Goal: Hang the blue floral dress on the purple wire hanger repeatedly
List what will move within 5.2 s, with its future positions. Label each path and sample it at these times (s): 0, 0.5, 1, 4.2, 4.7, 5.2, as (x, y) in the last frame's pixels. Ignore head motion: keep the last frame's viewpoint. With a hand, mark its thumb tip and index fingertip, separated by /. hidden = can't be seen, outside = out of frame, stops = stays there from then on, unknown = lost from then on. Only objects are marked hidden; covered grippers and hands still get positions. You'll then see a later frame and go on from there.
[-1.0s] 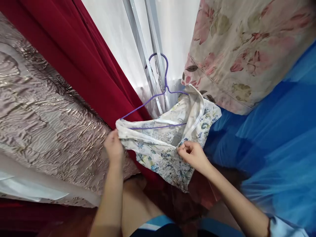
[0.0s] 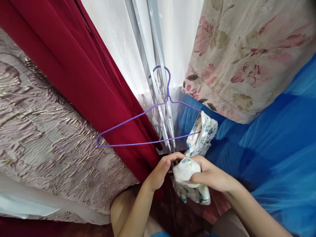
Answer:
blue floral dress: (195, 161) (199, 180) (172, 170) (144, 162) (145, 161) (147, 161)
purple wire hanger: (160, 118) (160, 118) (160, 118) hidden hidden (156, 110)
left hand: (171, 158)/(190, 161) (185, 169)/(185, 168) (122, 152)/(127, 156) unknown
right hand: (186, 181)/(183, 177) (196, 169)/(197, 173) (194, 128)/(190, 122) (168, 195)/(162, 199) (174, 179)/(177, 173) (165, 175)/(165, 180)

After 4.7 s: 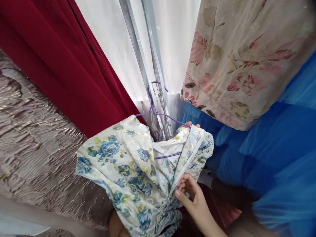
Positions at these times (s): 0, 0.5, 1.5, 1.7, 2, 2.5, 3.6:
blue floral dress: (146, 171) (147, 171) (161, 152) (161, 153) (160, 154) (158, 157) (164, 163)
right hand: (176, 190)/(178, 184) (166, 186)/(166, 191) (184, 191)/(189, 198) (182, 184)/(185, 194) (170, 164)/(172, 171) (163, 140)/(164, 144) (163, 133)/(163, 138)

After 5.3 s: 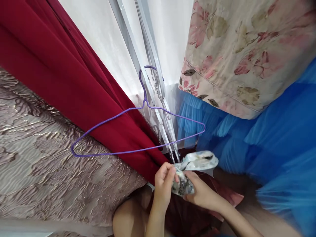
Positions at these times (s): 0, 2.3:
blue floral dress: (190, 171) (169, 171)
left hand: (175, 167)/(175, 176) (124, 200)/(130, 201)
right hand: (186, 197)/(180, 180) (182, 110)/(180, 112)

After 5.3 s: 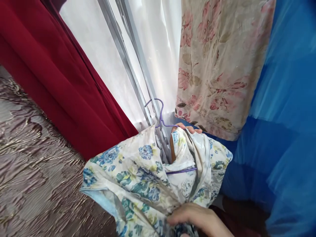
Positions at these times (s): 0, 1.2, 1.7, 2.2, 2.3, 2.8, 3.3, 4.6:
blue floral dress: hidden (159, 188) (162, 185) (160, 182) (160, 184) (164, 171) (167, 174) (165, 174)

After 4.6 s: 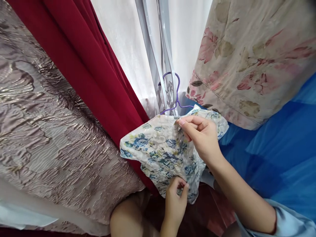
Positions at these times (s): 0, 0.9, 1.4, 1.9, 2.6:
blue floral dress: (170, 151) (174, 150) (189, 158) (206, 166) (217, 198)
left hand: (185, 182)/(185, 186) (122, 104)/(126, 110) (148, 154)/(149, 163) (201, 167)/(203, 171) (183, 202)/(180, 197)
right hand: (179, 120)/(178, 126) (181, 148)/(184, 152) (197, 174)/(202, 179) (207, 188)/(199, 178) (227, 156)/(224, 160)

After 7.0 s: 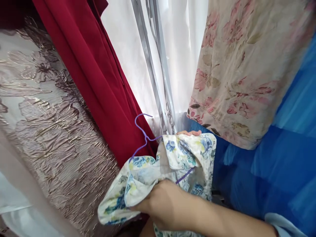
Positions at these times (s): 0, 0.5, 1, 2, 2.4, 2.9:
blue floral dress: (165, 174) (177, 166) (162, 182) (161, 180) (163, 176) (166, 170)
right hand: (144, 217)/(125, 211) (158, 196)/(146, 188) (191, 188)/(189, 187) (177, 186)/(178, 190) (181, 204)/(183, 214) (179, 190)/(181, 202)

